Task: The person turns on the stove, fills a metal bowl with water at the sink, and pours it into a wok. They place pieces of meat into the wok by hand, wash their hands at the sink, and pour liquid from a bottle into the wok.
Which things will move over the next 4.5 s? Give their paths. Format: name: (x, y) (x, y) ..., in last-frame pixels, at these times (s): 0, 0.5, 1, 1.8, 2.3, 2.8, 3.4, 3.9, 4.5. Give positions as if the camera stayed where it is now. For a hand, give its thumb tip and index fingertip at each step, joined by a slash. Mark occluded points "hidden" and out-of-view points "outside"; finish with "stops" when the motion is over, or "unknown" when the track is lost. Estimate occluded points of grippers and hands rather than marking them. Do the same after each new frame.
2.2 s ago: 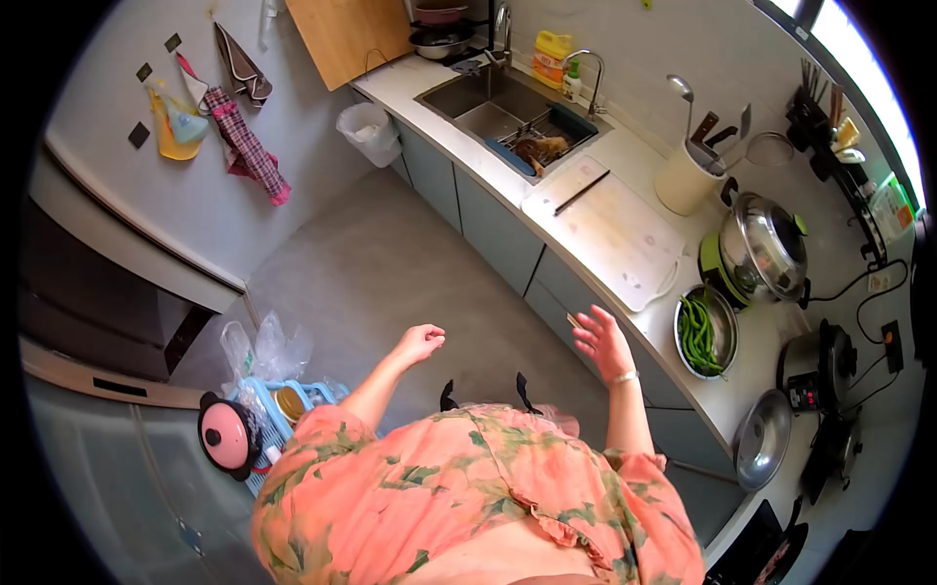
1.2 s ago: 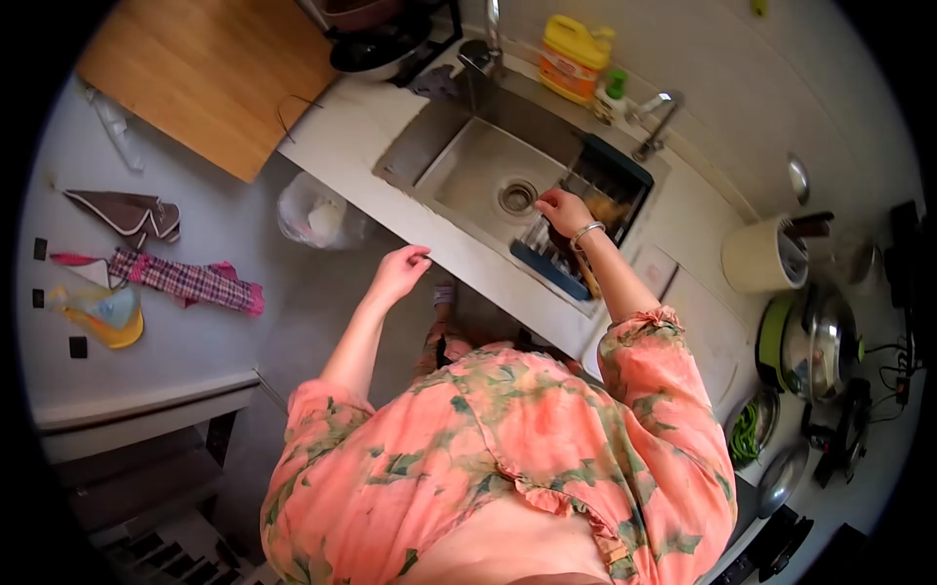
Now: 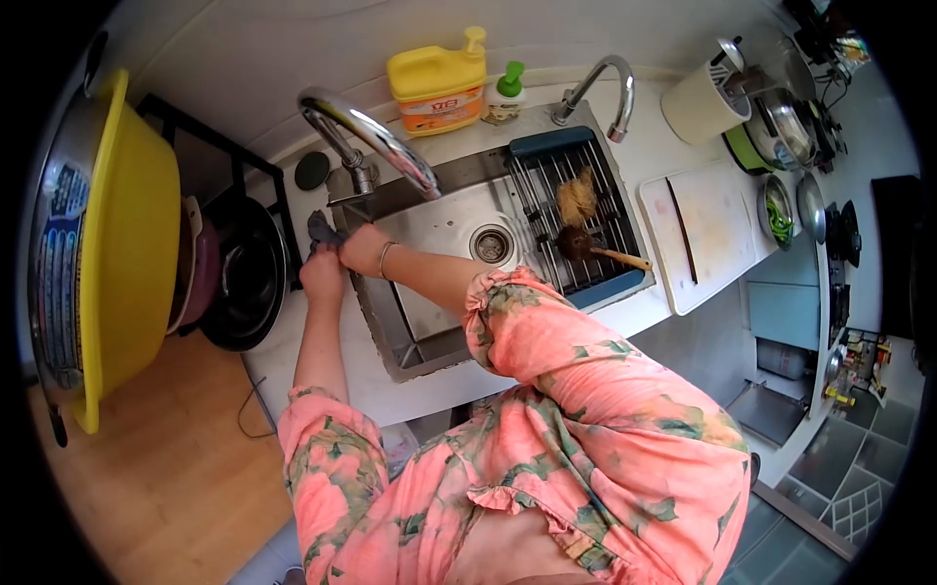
small gray cloth: (324, 233) (351, 244) hidden hidden hidden hidden hidden hidden hidden
left hand: (334, 249)/(335, 246) (360, 256)/(349, 226) (535, 268)/(517, 260) (801, 320)/(800, 313) (812, 330)/(809, 323) (802, 327)/(799, 321) (800, 313)/(797, 307) stops
right hand: (358, 255)/(359, 253) (453, 257)/(459, 255) (681, 350)/(679, 325) (783, 400)/(779, 400) (804, 386)/(801, 389) unknown

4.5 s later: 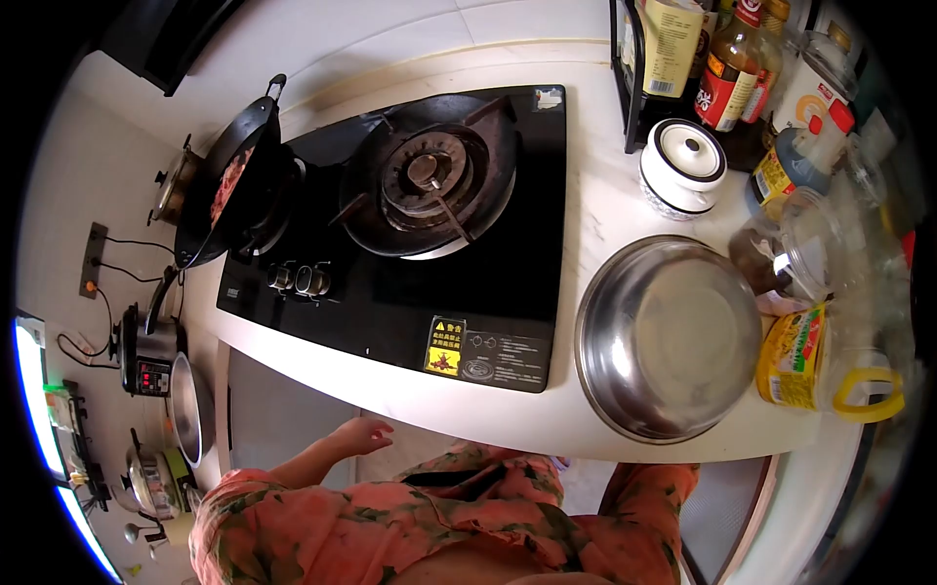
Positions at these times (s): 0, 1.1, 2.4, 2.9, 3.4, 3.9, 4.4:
left hand: (389, 439)/(388, 427) (389, 463)/(390, 447) (218, 475)/(218, 460) (214, 456)/(213, 442) (209, 447)/(207, 435) (212, 452)/(210, 440) (216, 461)/(214, 449)

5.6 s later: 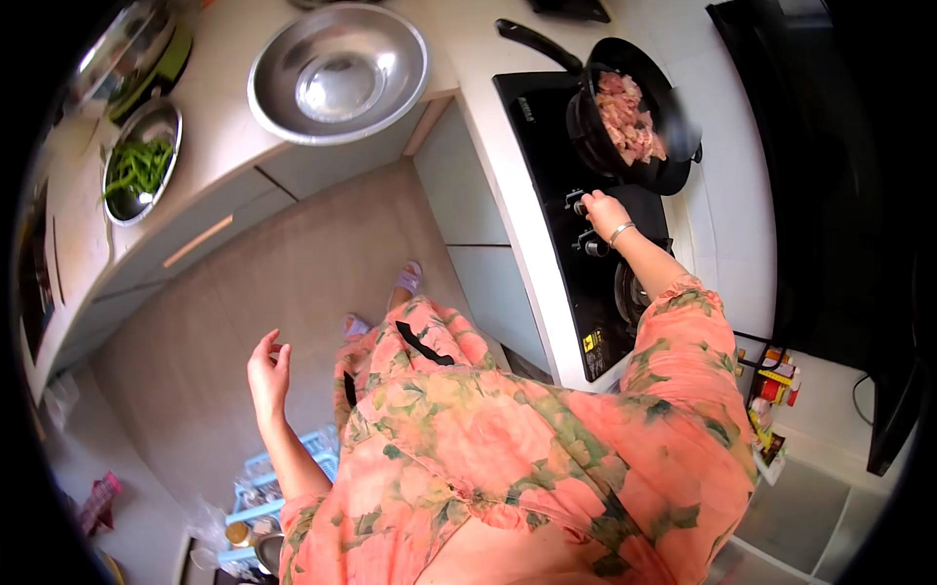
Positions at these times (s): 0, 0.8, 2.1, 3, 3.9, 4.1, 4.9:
large stainless steel bowl: (338, 76) (338, 76) (347, 57) hidden hidden hidden hidden
left hand: (283, 341)/(272, 325) (265, 390)/(255, 376) (153, 425)/(148, 419) (78, 438)/(74, 429) unknown
right hand: (592, 208)/(591, 201) (584, 214)/(582, 194) (371, 97)/(361, 108) (44, 278)/(47, 279) unknown

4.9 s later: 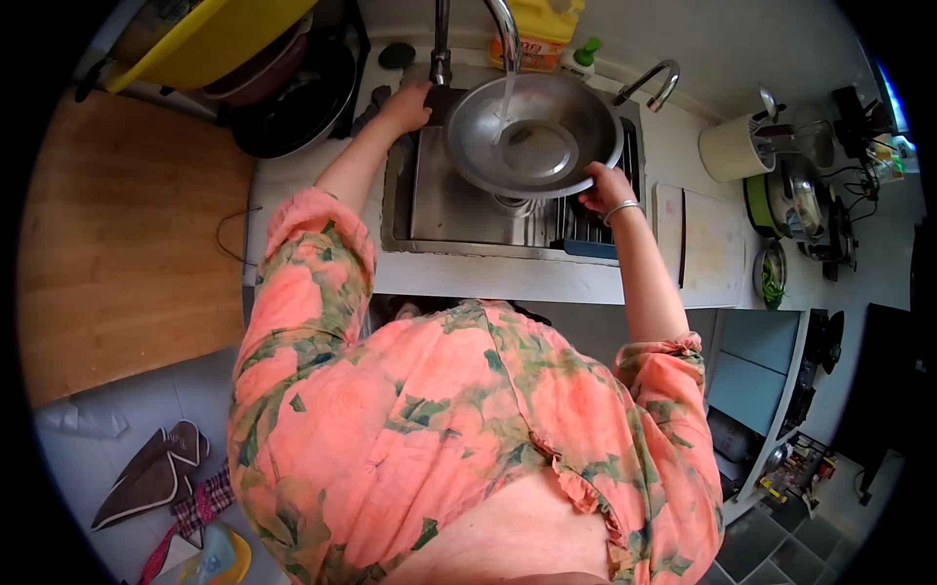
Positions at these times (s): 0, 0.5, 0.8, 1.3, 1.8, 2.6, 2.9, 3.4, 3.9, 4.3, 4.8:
large stainless steel bowl: (534, 136) (523, 170) (525, 176) (526, 183) (532, 185) (646, 251) (741, 367) (752, 451) (786, 456) (814, 437) (841, 399)
left hand: (426, 104)/(428, 78) (425, 100)/(426, 89) (431, 101)/(432, 91) (435, 100)/(436, 91) (438, 98)/(437, 93) (466, 147)/(463, 139) (598, 240)/(594, 229) (736, 366)/(737, 359) (788, 372)/(788, 366) (804, 359)/(804, 355) (815, 344)/(815, 340)
right hand: (588, 162)/(583, 173) (571, 191)/(563, 204) (569, 200)/(562, 213) (566, 208)/(559, 218) (561, 214)/(557, 220) (630, 294)/(621, 293) (693, 383)/(685, 381) (715, 465)/(710, 464) (758, 474)/(756, 475) (801, 457)/(800, 458) (840, 419)/(838, 419)

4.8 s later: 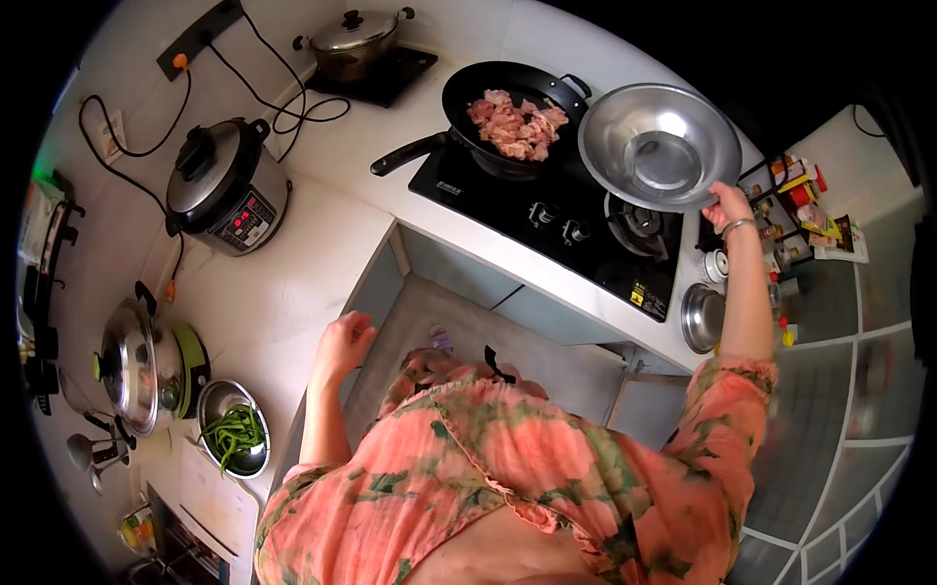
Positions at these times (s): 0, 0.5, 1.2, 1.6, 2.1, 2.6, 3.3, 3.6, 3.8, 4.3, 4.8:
large stainless steel bowl: (659, 148) (627, 90) (597, 58) (389, 109) (301, 270) (308, 277) (295, 270) stops
left hand: (370, 327)/(368, 316) (361, 250)/(360, 242) (358, 236)/(357, 228) (340, 245)/(339, 231) (318, 336)/(323, 335) (328, 336)/(333, 331) (355, 324)/(376, 326) (437, 189)/(436, 187) (532, 101)/(530, 92) (562, 99)/(560, 98) (548, 79)/(548, 78)
right hand: (710, 181)/(707, 186) (677, 104)/(678, 108) (642, 93)/(643, 91) (457, 140)/(450, 147) (388, 254)/(388, 250) (483, 197)/(475, 199) (553, 88)/(550, 91) (568, 86)/(569, 86) (576, 86)/(578, 85) (575, 91)/(572, 84) (549, 106)/(551, 103)

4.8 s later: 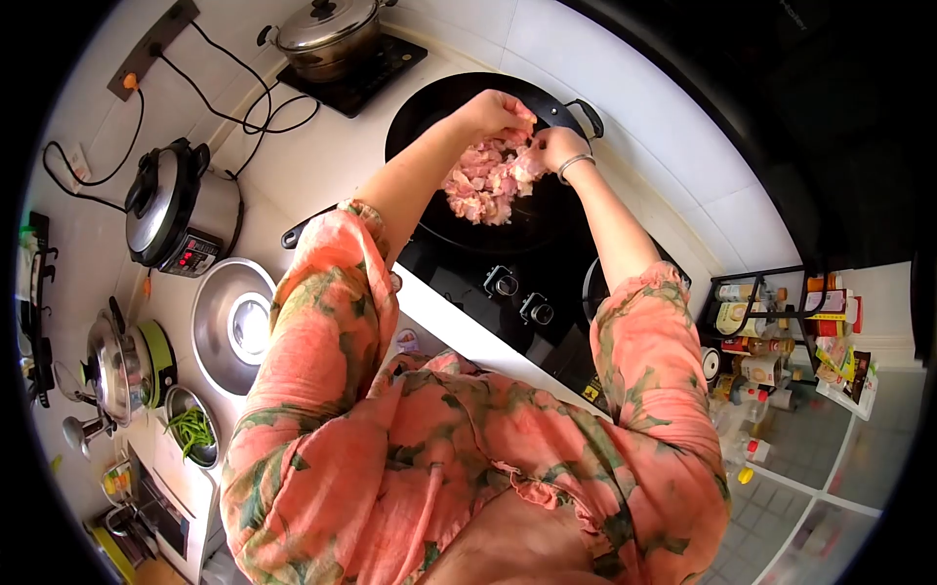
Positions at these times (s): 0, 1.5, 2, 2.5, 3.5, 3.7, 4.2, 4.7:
left hand: (528, 120)/(530, 118) (464, 154)/(465, 152) (469, 178)/(473, 179) (470, 142)/(469, 145) (471, 150)/(464, 147) (470, 152)/(469, 147) (472, 143)/(477, 143) (454, 124)/(465, 131)
right hand: (534, 150)/(539, 145) (519, 169)/(531, 165) (536, 166)/(548, 164) (484, 156)/(494, 141) (477, 147)/(479, 145) (476, 149)/(481, 145) (485, 139)/(490, 137) (508, 125)/(512, 127)

